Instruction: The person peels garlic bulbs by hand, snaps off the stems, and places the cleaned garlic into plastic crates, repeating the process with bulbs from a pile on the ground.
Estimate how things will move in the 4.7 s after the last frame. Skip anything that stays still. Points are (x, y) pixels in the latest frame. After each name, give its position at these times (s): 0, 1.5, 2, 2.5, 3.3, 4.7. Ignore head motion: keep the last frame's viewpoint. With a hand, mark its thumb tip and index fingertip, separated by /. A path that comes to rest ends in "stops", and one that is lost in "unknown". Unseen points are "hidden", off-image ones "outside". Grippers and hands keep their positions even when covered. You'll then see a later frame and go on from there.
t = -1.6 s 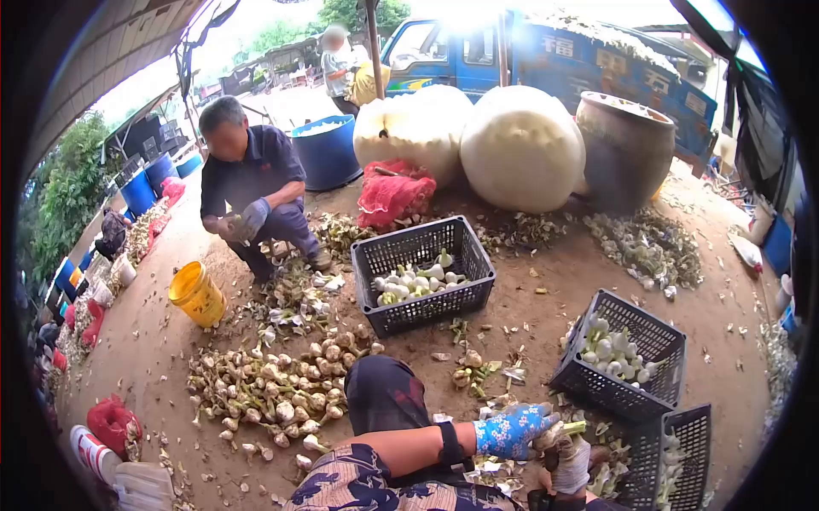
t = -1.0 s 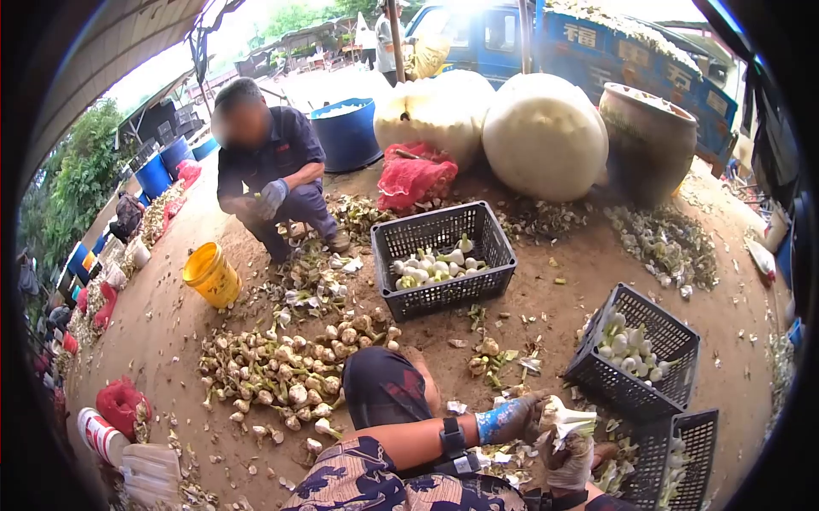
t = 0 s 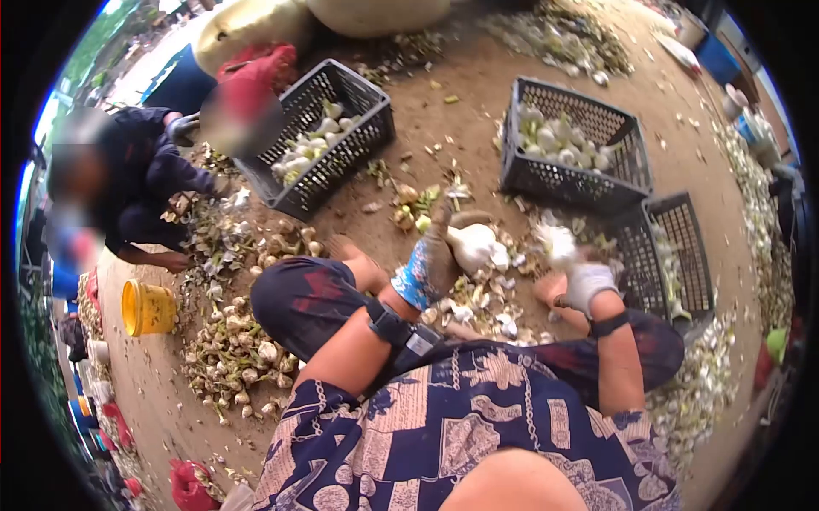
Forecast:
garlic bulb with stem: (471, 245) (477, 257) (485, 267) (428, 250) (457, 263) (444, 248)
left hand: (441, 199)/(487, 218) (487, 256)/(492, 233) (476, 264)/(483, 223) (417, 220)/(460, 193) (458, 248)/(477, 218) (436, 222)/(454, 225)
right hand: (553, 277)/(560, 259) (492, 256)/(496, 258) (474, 264)/(479, 271) (495, 306)/(486, 302) (482, 257)/(478, 259) (496, 316)/(497, 310)

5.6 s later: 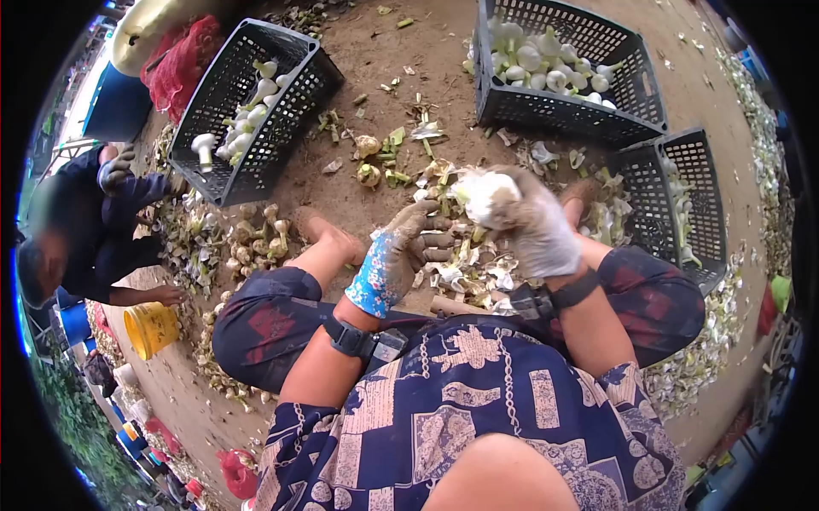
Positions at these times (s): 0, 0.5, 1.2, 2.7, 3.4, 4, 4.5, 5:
garlic bulb with stem: (369, 174) (377, 173) (493, 207) (446, 217) (425, 220) (558, 112) (397, 140) (396, 137)
garlic bulb with stem: (366, 146) (366, 146) (366, 146) (366, 146) (366, 146) (366, 146) (366, 146) (347, 168)
left hand: (413, 213)/(436, 204) (390, 182)/(387, 167) (489, 272)/(510, 226) (424, 232)/(431, 213) (379, 232)/(408, 210) (380, 181)/(394, 172) (379, 156)/(355, 133) (340, 159)/(345, 158)
right hand: (513, 195)/(507, 171) (591, 210)/(590, 188) (521, 236)/(510, 228) (541, 264)/(545, 239) (509, 275)/(505, 271) (542, 129)/(558, 79) (554, 197)/(549, 181) (403, 145)/(402, 121)

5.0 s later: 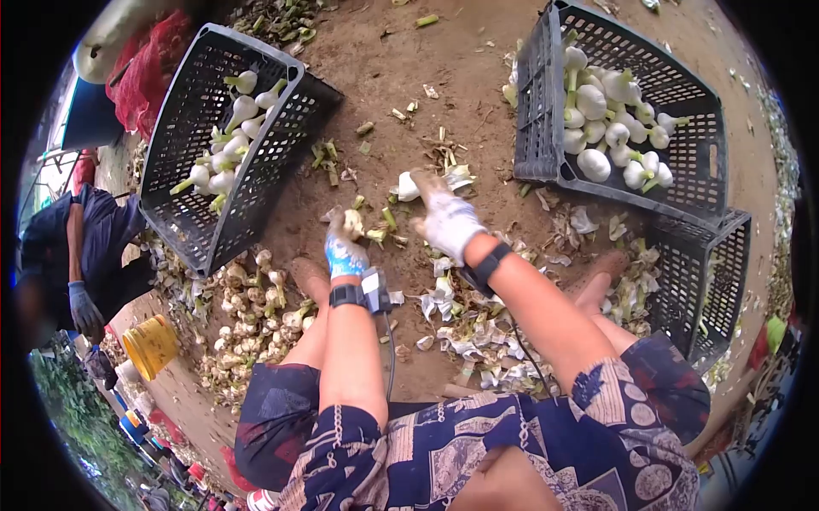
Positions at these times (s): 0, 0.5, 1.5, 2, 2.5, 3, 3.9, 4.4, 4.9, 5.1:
garlic bulb with stem: (412, 187) (519, 232) hidden hidden hidden hidden hidden hidden hidden hidden
garlic bulb with stem: (351, 224) (364, 248) outside (533, 495) (456, 463) (452, 468) (467, 471) (380, 458) (603, 433) hidden
left hand: (341, 212)/(347, 209) (334, 257)/(356, 232) outside (502, 510)/(531, 456) (424, 456)/(458, 453) (458, 484)/(451, 463) (470, 490)/(474, 479) (344, 451)/(373, 453) outside/(418, 489) outside
right hand: (423, 217)/(422, 180) (531, 286)/(554, 235) outside/(541, 504) (565, 501)/(557, 496) (569, 464)/(557, 458) (462, 466)/(471, 451) (493, 453)/(498, 447) (563, 499)/(564, 494) (580, 434)/(616, 427) (620, 212)/(641, 159)

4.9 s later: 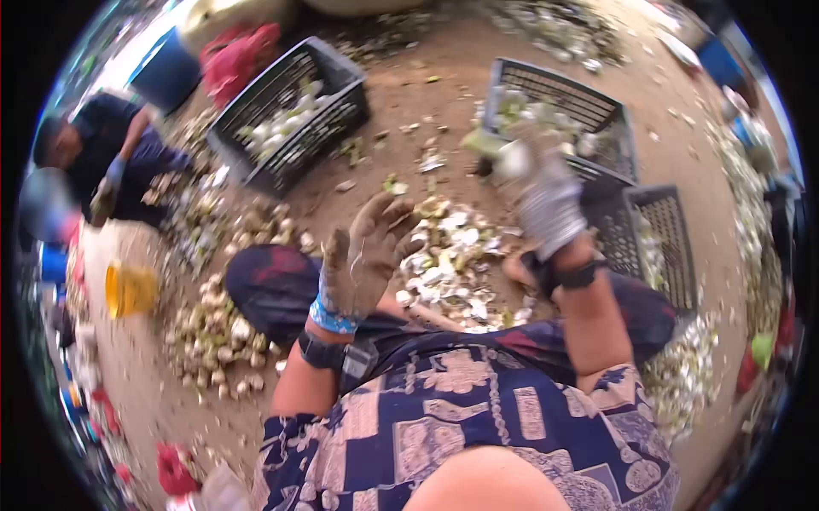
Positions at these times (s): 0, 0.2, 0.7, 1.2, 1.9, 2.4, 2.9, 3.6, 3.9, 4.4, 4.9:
black plastic crate of peeled garlic: (561, 125) (543, 134) (500, 151) (440, 161) (421, 162) (434, 156) (443, 172) (448, 180) (455, 185) (453, 178) (450, 160)
small wooden stool: hidden (428, 320) (428, 320) hidden hidden (423, 321) (446, 321) (393, 319) (356, 384) (338, 401) (338, 401)
small garlic bulb with stem: hidden hidden hidden (297, 371) (297, 371) (297, 371) (297, 371) (297, 371) (297, 371) (298, 351) (299, 327)
left hand: (324, 227)/(393, 196) (165, 319)/(206, 263) (262, 382)/(279, 374) (378, 396)/(387, 396) (294, 454)/(297, 446) (407, 337)/(392, 320) (427, 339)/(429, 340) (396, 340)/(403, 332) (346, 411)/(355, 409) (325, 353)/(328, 342) (271, 342)/(280, 334)
right hand: (504, 178)/(515, 147) (512, 120)/(523, 101) (428, 196)/(441, 179) (395, 232)/(390, 206) (344, 221)/(340, 224) (390, 235)/(389, 212) (357, 231)/(376, 215) (362, 226)/(371, 214) (367, 226)/(374, 214) (361, 225)/(379, 210) (276, 348)/(283, 333)

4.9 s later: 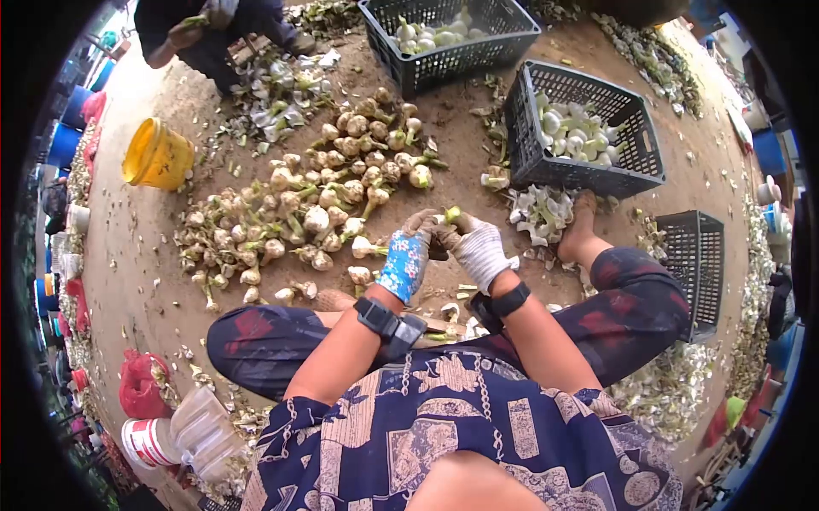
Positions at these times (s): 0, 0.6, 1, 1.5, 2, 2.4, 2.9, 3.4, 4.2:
small garlic bulb with stem: (439, 220) (427, 268) (437, 265) (418, 252) (404, 256) (408, 259) (372, 264) (393, 279) (363, 277)
left hand: (429, 219)/(436, 215) (435, 321)/(433, 286) (455, 283)/(458, 264) (424, 250)/(428, 228) (389, 230)/(406, 224) (423, 244)/(417, 229) (357, 223)/(375, 196) (371, 232)/(377, 218) (319, 228)/(333, 208)
right hand: (442, 226)/(448, 213) (438, 286)/(435, 295) (477, 276)/(465, 279) (436, 248)/(435, 264) (468, 265)/(476, 253) (419, 270)/(425, 268) (467, 296)/(468, 299) (397, 262)/(392, 238) (357, 168)/(354, 166)

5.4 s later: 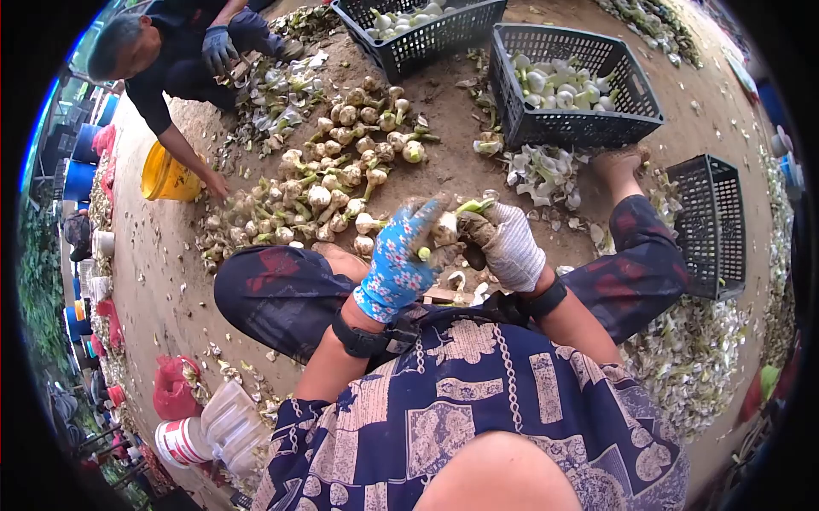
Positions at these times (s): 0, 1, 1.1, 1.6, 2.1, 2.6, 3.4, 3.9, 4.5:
small garlic bulb with stem: (424, 253) (405, 236) (403, 237) (404, 243) hidden hidden hidden hidden hidden
garlic bulb with stem: (447, 226) (412, 216) (418, 211) (426, 221) (460, 204) hidden hidden hidden hidden
garlic bulb with stem: hidden hidden hidden hidden hidden hidden (398, 104) (375, 167) (379, 183)
left hand: (455, 248)/(450, 196) (412, 205)/(419, 197) (419, 206)/(422, 197) (401, 209)/(411, 193) (435, 191)/(436, 175) (504, 202)/(486, 150) (360, 198)/(365, 199) (384, 181)/(366, 170) (387, 183)/(382, 169)
right hand: (462, 217)/(456, 228) (517, 225)/(508, 214) (487, 237)/(495, 210) (472, 229)/(475, 230) (463, 221)/(456, 171) (742, 197)/(730, 173) (401, 106)/(398, 96) (383, 146)/(377, 155) (392, 166)/(396, 178)

